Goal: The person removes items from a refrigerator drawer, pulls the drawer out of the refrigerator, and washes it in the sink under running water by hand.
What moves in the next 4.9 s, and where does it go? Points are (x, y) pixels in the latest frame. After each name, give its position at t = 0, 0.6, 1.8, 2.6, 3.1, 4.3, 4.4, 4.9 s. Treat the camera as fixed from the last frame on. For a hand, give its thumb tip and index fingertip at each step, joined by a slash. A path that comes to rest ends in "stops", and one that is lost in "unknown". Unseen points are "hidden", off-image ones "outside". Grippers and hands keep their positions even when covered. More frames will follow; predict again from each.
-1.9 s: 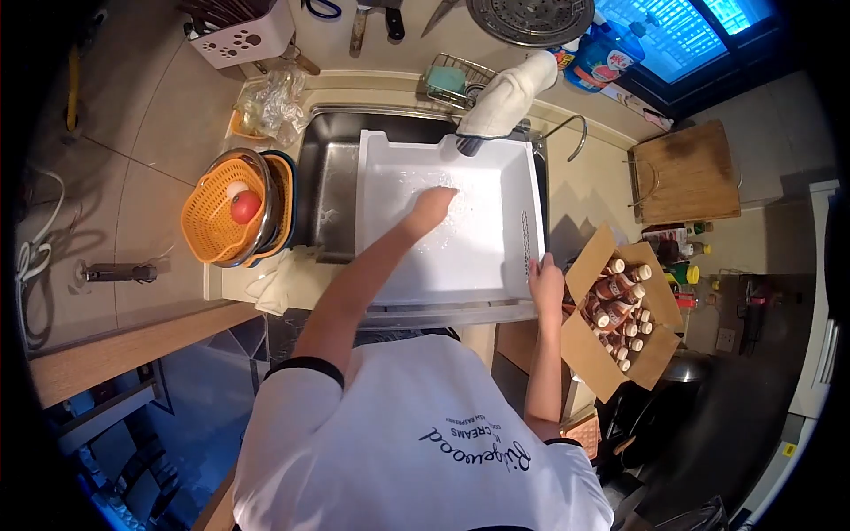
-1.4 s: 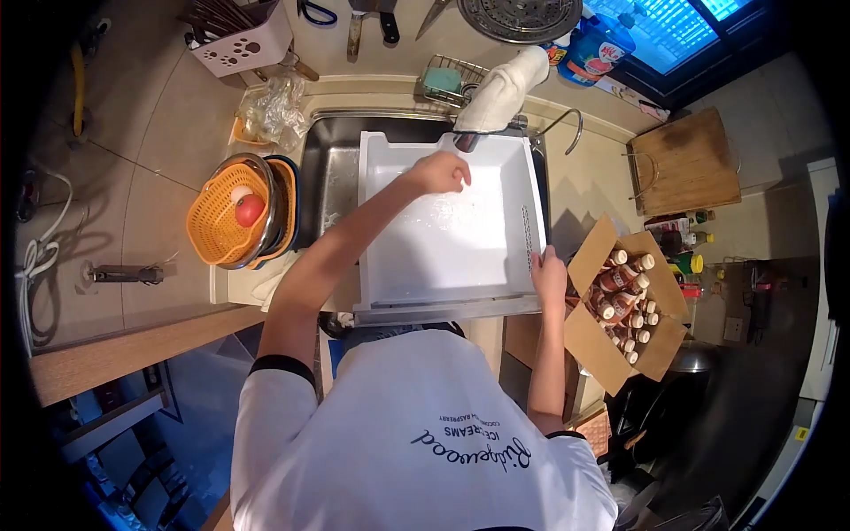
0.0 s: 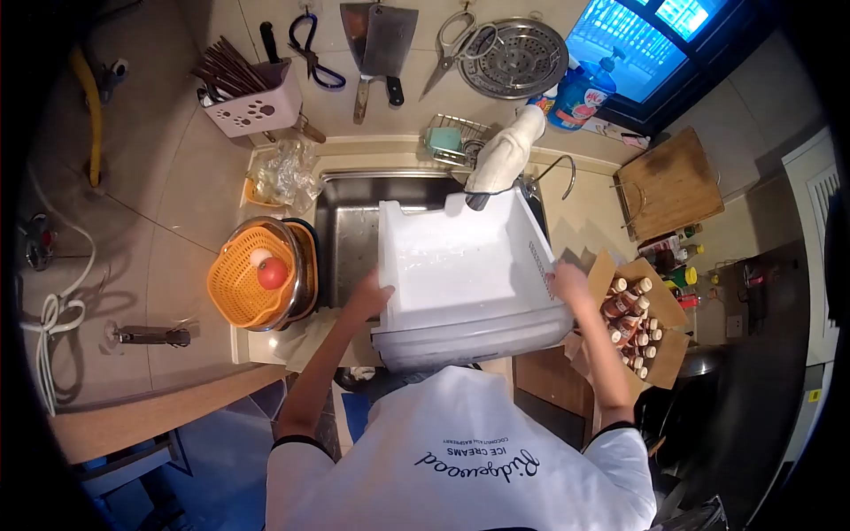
white plastic refrigerator drawer: (467, 281) (494, 279) (487, 268) (484, 275) (482, 288) (461, 270) stops
left hand: (391, 292)/(385, 274) (405, 266)/(415, 262) (402, 258)/(412, 254) (393, 256)/(406, 256) (387, 273)/(391, 251) (378, 294)/(382, 270) stops
right hand: (549, 277)/(559, 274) (571, 211)/(570, 202) (573, 185)/(573, 187) (578, 190)/(582, 187) (580, 214)/(581, 204) (597, 304)/(589, 280) (690, 387)/(688, 363) (723, 430)/(718, 410)

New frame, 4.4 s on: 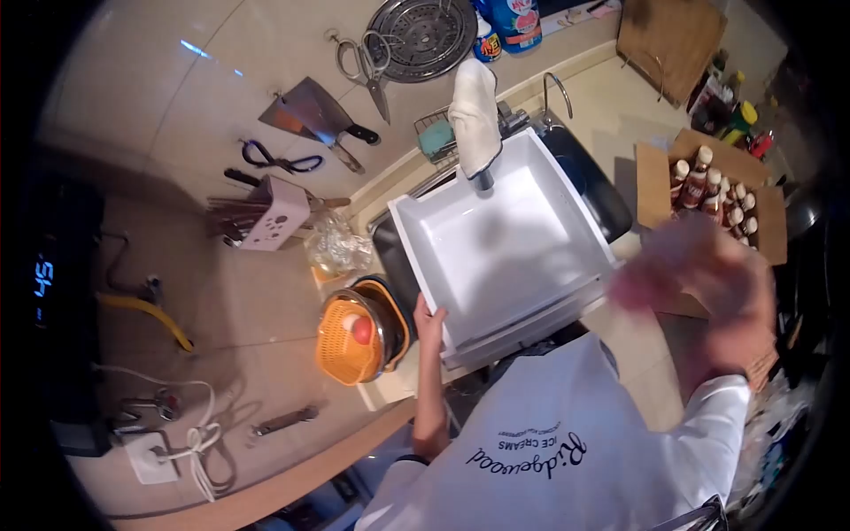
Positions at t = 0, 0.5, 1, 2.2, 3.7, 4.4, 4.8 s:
left hand: (443, 310)/(437, 288) (446, 312)/(440, 290) (445, 310)/(440, 289) (443, 311)/(438, 293) (444, 317)/(430, 298) (442, 314)/(431, 306) (435, 310)/(416, 304)
right hand: (694, 381)/(670, 352) (725, 483)/(702, 459) (719, 456)/(687, 469) (791, 406)/(786, 421) (504, 120)/(510, 115) (528, 123)/(527, 116) (501, 154)/(507, 146)

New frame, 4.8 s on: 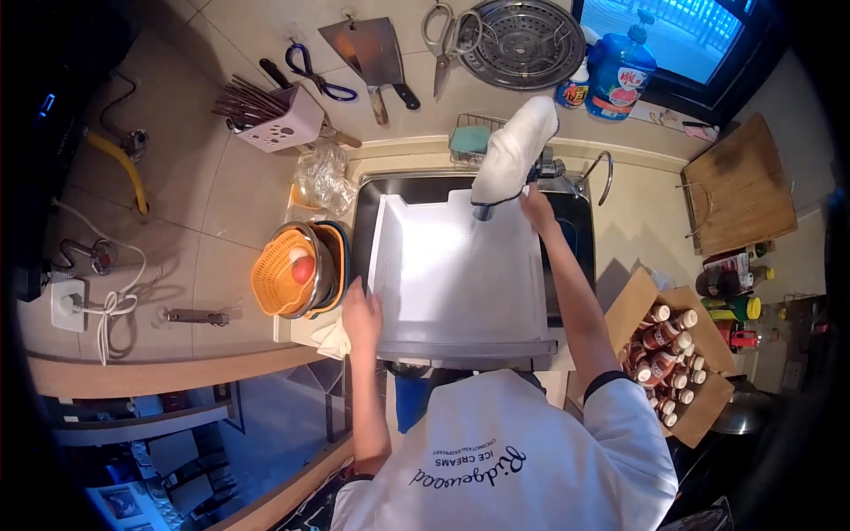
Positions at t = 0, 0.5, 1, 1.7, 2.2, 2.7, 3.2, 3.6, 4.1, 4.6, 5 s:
white plastic refrigerator drawer: (460, 281) (453, 282) (457, 283) (448, 288) (445, 290) (444, 288) (443, 287) (438, 288) (453, 293) (398, 279) (374, 283)
left hand: (374, 295)/(360, 280) (405, 338)/(411, 337) (419, 347)/(418, 354) (410, 347)/(412, 357) (404, 333)/(404, 342) (404, 333)/(407, 339) (404, 340)/(406, 345) (407, 332)/(409, 334) (406, 309)/(408, 313) (370, 247)/(366, 249) (376, 207)/(361, 205)
right hand: (519, 192)/(529, 188) (527, 198)/(537, 194) (487, 263)/(490, 260) (421, 302)/(406, 291) (426, 259)/(413, 254) (458, 261)/(444, 256) (446, 245)/(433, 241) (482, 240)/(470, 237) (506, 219)/(500, 206) (474, 251)/(496, 244) (441, 281)/(450, 275)

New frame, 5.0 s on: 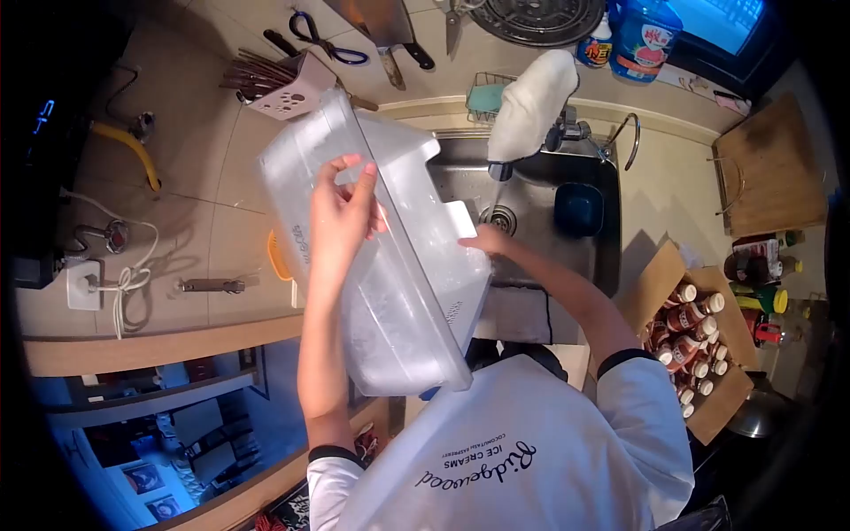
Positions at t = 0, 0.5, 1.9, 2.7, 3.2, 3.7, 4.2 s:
white plastic refrigerator drawer: (385, 246) (389, 243) (436, 234) (475, 220) stops
left hand: (375, 165)/(362, 164) (438, 159)/(415, 156) (476, 171)/(463, 171) (463, 199)/(450, 206) (463, 203)/(451, 212) (461, 205)/(449, 214) (455, 211)/(443, 220)
right hand: (459, 245)/(470, 239) (447, 224)/(460, 226) (488, 221)/(493, 221) (597, 151)/(599, 148) (556, 194)/(558, 191) (600, 181)/(607, 179) (601, 159)/(613, 151)

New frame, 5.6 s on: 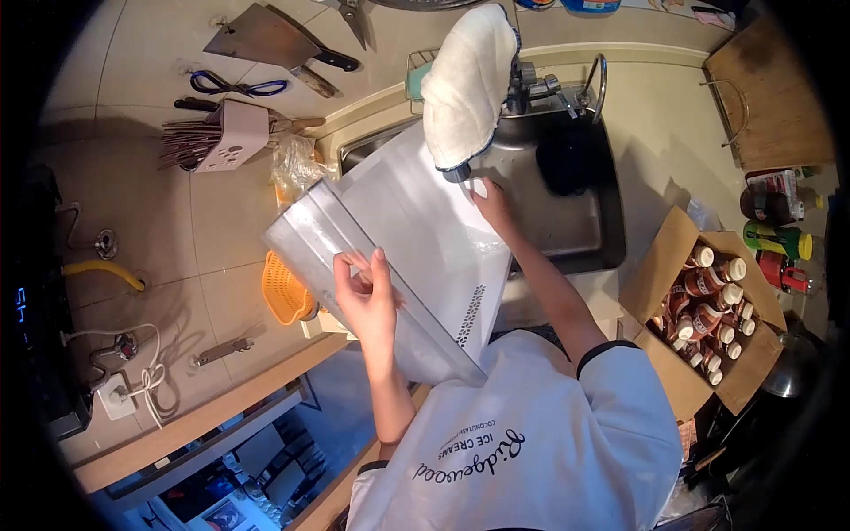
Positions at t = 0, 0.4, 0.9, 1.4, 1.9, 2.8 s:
white plastic refrigerator drawer: (401, 259) (386, 269) (382, 276) (393, 269) (404, 258) (391, 270)
right hand: (468, 190)/(478, 182) (466, 193)/(467, 191) (462, 200)/(458, 191) (466, 214)/(480, 191) (486, 176)/(488, 172) (538, 101)/(553, 92)

